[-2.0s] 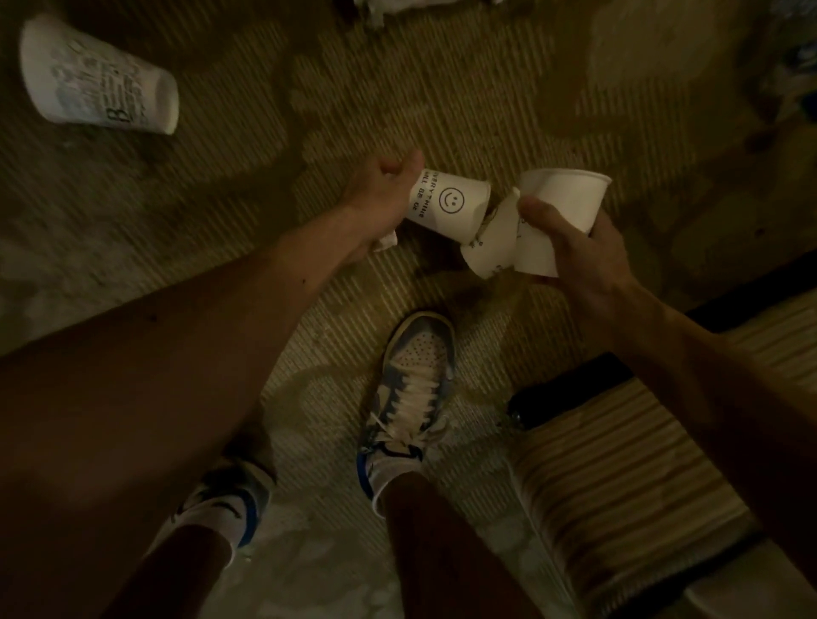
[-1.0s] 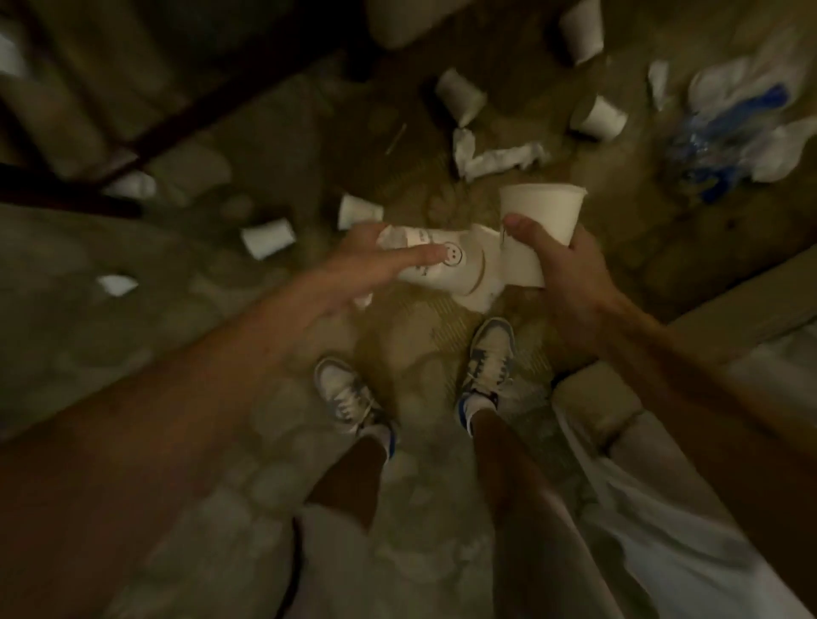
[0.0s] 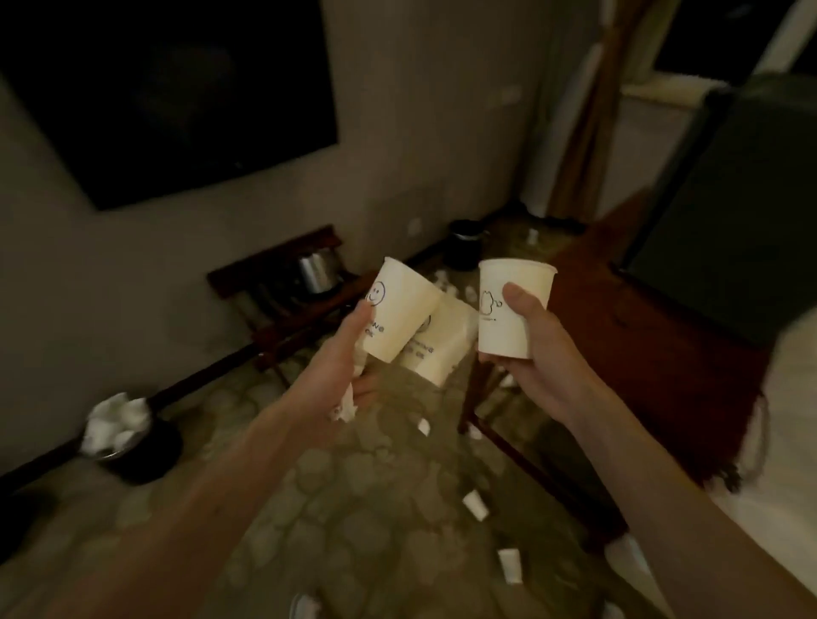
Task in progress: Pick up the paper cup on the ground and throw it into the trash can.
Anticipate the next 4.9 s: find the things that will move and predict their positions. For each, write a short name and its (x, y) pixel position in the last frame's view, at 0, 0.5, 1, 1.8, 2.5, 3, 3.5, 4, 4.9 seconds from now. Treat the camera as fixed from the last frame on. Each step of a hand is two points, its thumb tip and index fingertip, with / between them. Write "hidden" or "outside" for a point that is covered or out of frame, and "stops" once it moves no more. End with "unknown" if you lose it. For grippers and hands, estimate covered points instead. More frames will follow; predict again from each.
smiley-face paper cup: (397, 308) outside outside outside (19, 414) (55, 422) (50, 407) stops
smiley-face paper cup: (440, 341) (87, 382) outside outside (85, 431) (114, 446) (113, 437) stops
white paper cup with small line drawing: (513, 306) (125, 351) outside outside (89, 404) (121, 425) (119, 416) (118, 408) (120, 397)
crumpled white tissue: (347, 402) outside outside outside hidden hidden hidden (81, 418) (68, 418)
left hand: (376, 315)/(403, 348) outside/(40, 388) outside outside (43, 431)/(48, 450) (76, 436)/(72, 453) (54, 433)/(66, 439) (76, 412)/(81, 412) (110, 397)/(116, 396)
right hand: (499, 294)/(490, 292) (60, 354)/(134, 333) outside/(9, 394) outside/(5, 364) (67, 403)/(97, 407) (102, 423)/(127, 427) (107, 419)/(118, 415) (103, 410)/(129, 403) (113, 408)/(124, 394)

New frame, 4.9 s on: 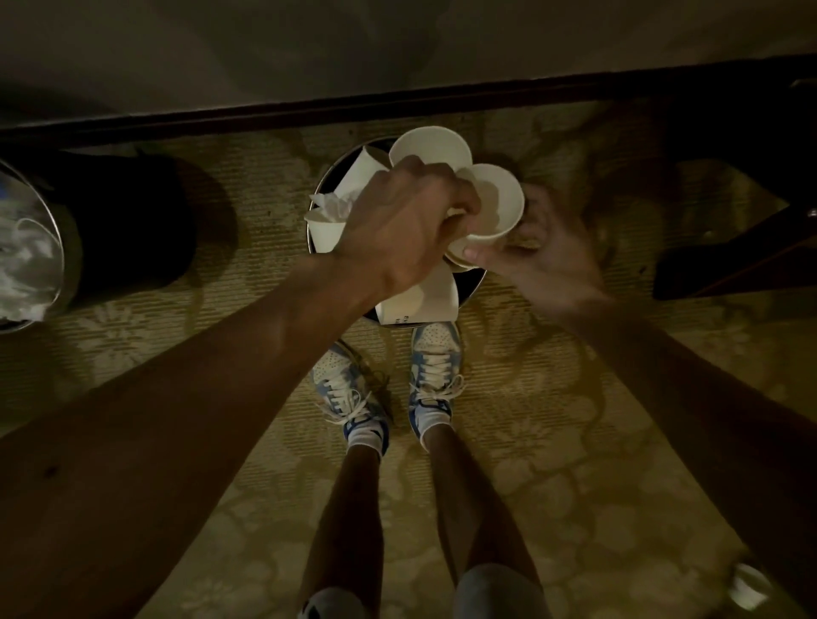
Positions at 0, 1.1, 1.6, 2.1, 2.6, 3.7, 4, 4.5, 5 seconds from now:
small folded white paper scrap: (801, 479) (801, 479) (801, 479) (801, 479) (801, 479) (808, 567) (778, 584) (761, 579) (761, 594)
white paper cup with cartoon dog: hidden (749, 594) (749, 594) (749, 594) (749, 594) (749, 594) (749, 594) (746, 582) outside

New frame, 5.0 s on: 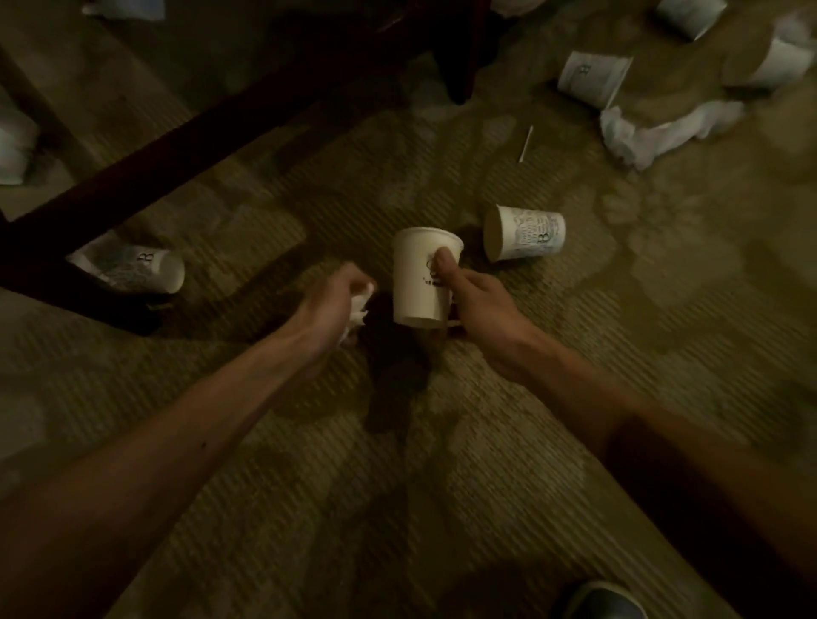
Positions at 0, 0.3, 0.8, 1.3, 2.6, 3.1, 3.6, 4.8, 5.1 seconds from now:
small folded white paper scrap: (359, 308) hidden hidden hidden hidden (599, 185) hidden hidden hidden
white paper cup with cartoon dog: (424, 277) (443, 260) (459, 255) (518, 256) (655, 182) (655, 177) hidden hidden hidden
doodle-patterned paper cup: (525, 234) (525, 234) (511, 233) (591, 224) (736, 157) (743, 154) hidden hidden hidden
cotton swab: (526, 144) (526, 144) (526, 144) (526, 144) (529, 135) (605, 173) hidden hidden hidden
left hand: (365, 276)/(377, 288) (484, 221)/(443, 258) (513, 222)/(453, 248) (597, 242)/(505, 248) (544, 145)/(517, 139) (614, 161)/(612, 180) unknown
right hand: (439, 249)/(419, 279) (466, 235)/(431, 260) (507, 276)/(517, 196) (616, 210)/(549, 232) (728, 131)/(706, 147) (747, 129)/(716, 142) unknown

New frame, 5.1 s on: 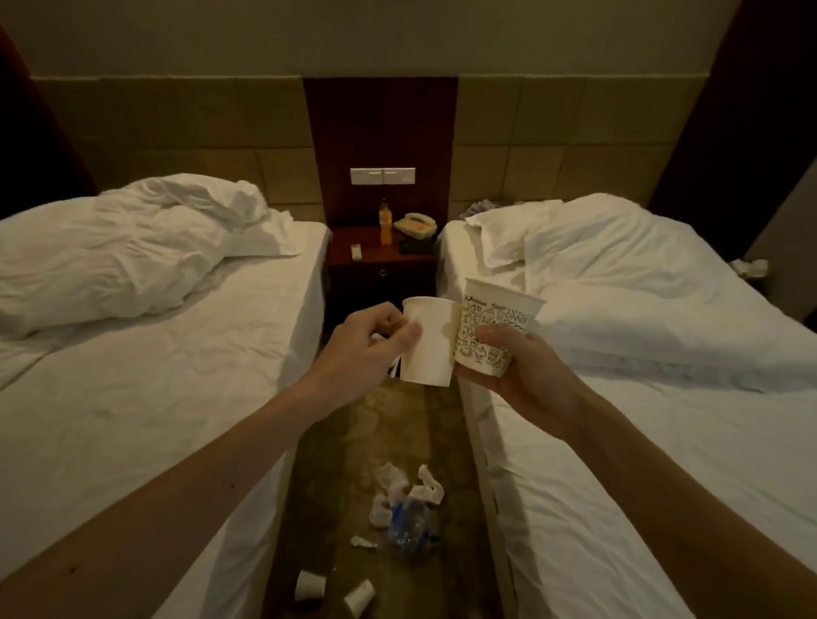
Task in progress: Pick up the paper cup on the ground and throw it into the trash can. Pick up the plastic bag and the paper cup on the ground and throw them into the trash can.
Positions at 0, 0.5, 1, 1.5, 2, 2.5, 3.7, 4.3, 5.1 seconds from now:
white paper cup with cartoon dog: (429, 341) (424, 239) (385, 208) (367, 206) (379, 229) (395, 303) (395, 319) hidden hidden
doodle-patterned paper cup: (494, 327) (460, 232) (412, 203) (389, 200) (389, 220) (398, 294) (408, 313) hidden hidden
cotton swab: (394, 366) (408, 256) (373, 217) (357, 211) (377, 232) hidden (393, 310) hidden hidden
left hand: (417, 322)/(407, 346) (415, 233)/(413, 246) (379, 208)/(377, 214) (362, 206)/(362, 213) (374, 232)/(377, 235) (390, 305)/(393, 306) (387, 315)/(391, 317) (398, 370)/(404, 374) (433, 476)/(431, 486)
right hand: (473, 340)/(460, 322) (447, 233)/(438, 234) (402, 200)/(401, 208) (379, 195)/(382, 205) (383, 218)/(383, 226) (393, 295)/(394, 301) (400, 312)/(400, 311) (401, 357)/(394, 359) (422, 454)/(420, 461)

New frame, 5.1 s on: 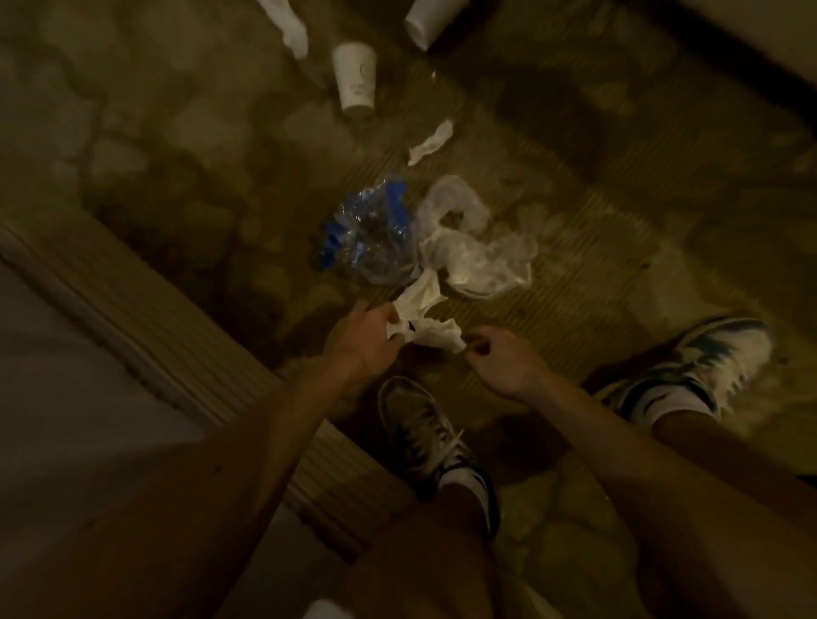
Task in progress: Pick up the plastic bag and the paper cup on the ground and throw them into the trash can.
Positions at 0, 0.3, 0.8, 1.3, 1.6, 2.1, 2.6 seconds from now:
large crumpled white tissue: (424, 316) (429, 317) (439, 339) (490, 324) (520, 305) (545, 306) (537, 245)
translucent white plastic bag: (470, 245) (470, 245) (470, 245) (470, 245) (464, 245) (471, 257) (492, 269)
left hand: (400, 334)/(392, 317) (422, 339)/(415, 318) (440, 332)/(435, 319) (468, 293)/(489, 326) (460, 266)/(478, 285) (493, 253)/(490, 277) (463, 234)/(514, 270)
right hand: (462, 352)/(459, 338) (452, 349)/(449, 329) (456, 301)/(443, 323) (489, 283)/(461, 310) (517, 262)/(524, 292) (557, 250)/(527, 284) (505, 225)/(483, 244)

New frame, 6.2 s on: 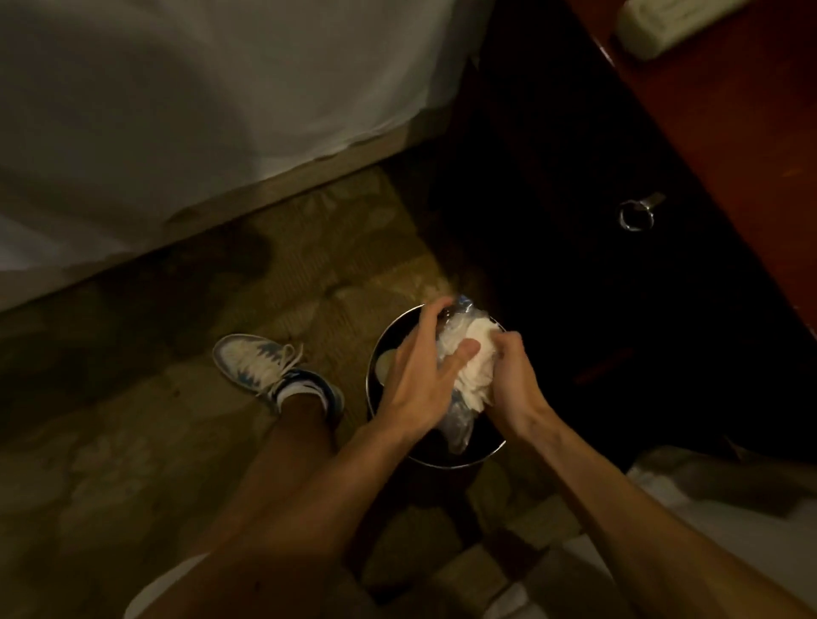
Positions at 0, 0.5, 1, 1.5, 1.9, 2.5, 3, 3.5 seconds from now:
large crumpled white tissue: (477, 364) (447, 416) (502, 463) hidden hidden hidden hidden hidden
translucent white plastic bag: (454, 338) (468, 359) (458, 432) (458, 432) hidden hidden hidden hidden
blue and clear plastic wrapper: (457, 415) (447, 352) (409, 411) hidden hidden hidden hidden hidden
left hand: (475, 339)/(458, 299) (440, 372)/(434, 354) (377, 351)/(382, 349) unknown

